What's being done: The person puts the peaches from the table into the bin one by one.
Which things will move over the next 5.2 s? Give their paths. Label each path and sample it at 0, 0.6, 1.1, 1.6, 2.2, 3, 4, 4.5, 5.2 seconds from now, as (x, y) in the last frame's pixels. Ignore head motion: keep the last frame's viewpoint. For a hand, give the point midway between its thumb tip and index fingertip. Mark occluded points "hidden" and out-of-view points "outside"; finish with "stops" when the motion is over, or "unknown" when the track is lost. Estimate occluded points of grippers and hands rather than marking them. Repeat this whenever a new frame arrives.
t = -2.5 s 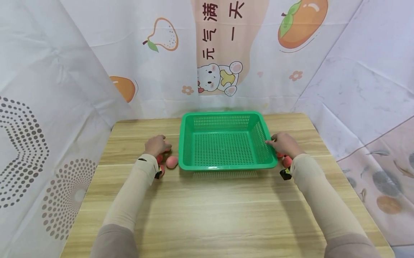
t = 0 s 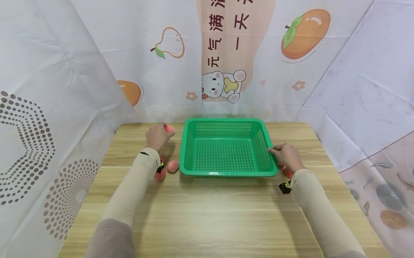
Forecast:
pink peach: (169, 130) (180, 122) (193, 120) (201, 127) (206, 136) (206, 139) stops
left hand: (172, 131) (183, 121) (197, 121) (205, 127) (208, 137) (209, 138) (208, 137) (209, 133) (188, 120)

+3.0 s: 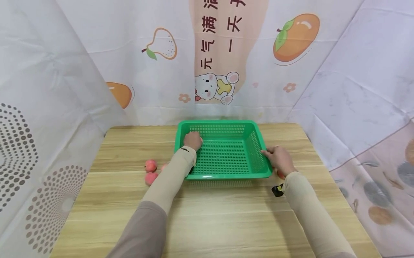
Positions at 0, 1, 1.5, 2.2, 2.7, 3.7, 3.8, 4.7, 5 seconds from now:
left hand: (202, 141) (202, 139) (203, 135) (181, 123) (171, 128) (155, 144) (155, 146) (153, 162) (154, 165)

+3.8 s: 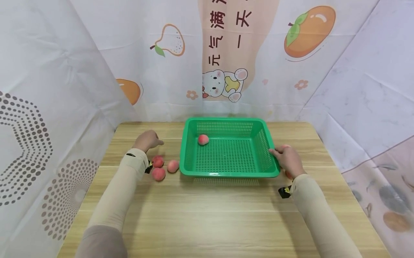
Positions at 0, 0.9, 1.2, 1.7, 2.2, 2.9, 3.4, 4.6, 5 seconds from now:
pink peach: (158, 161) (158, 162) (159, 162) (159, 162) (158, 162) (158, 162) (158, 160) (170, 125) (178, 122)
left hand: (162, 143) (160, 158) (161, 161) (161, 161) (161, 161) (160, 162) (160, 158) (173, 123) (181, 120)

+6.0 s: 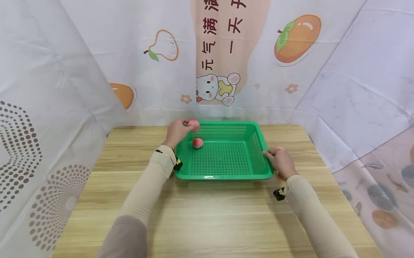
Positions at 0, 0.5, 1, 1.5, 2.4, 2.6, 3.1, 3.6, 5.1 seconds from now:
pink peach: (193, 126) (199, 128) (203, 135) (206, 138) (211, 146) (210, 145) (208, 144) stops
left hand: (198, 124) (202, 127) (208, 134) (210, 138) (217, 140) (215, 141) (213, 140) (208, 140) (188, 129)

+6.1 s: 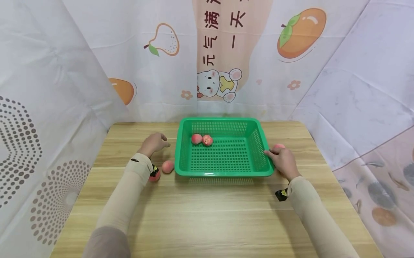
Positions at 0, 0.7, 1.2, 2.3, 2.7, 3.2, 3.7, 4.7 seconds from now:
pale pink peach: (168, 167) (168, 167) (168, 167) (168, 164) (167, 159) (166, 148) (166, 133) (183, 119)
left hand: (170, 143) (172, 161) (173, 167) (172, 163) (170, 157) (170, 146) (169, 132) (187, 118)

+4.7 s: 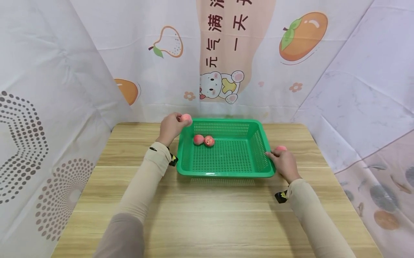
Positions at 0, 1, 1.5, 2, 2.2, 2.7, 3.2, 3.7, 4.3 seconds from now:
pale pink peach: (186, 120) (199, 129) (201, 139) (200, 150) stops
left hand: (189, 119) (203, 128) (203, 141) (201, 148) (202, 149) (201, 148) (204, 149) (207, 142) (200, 135)

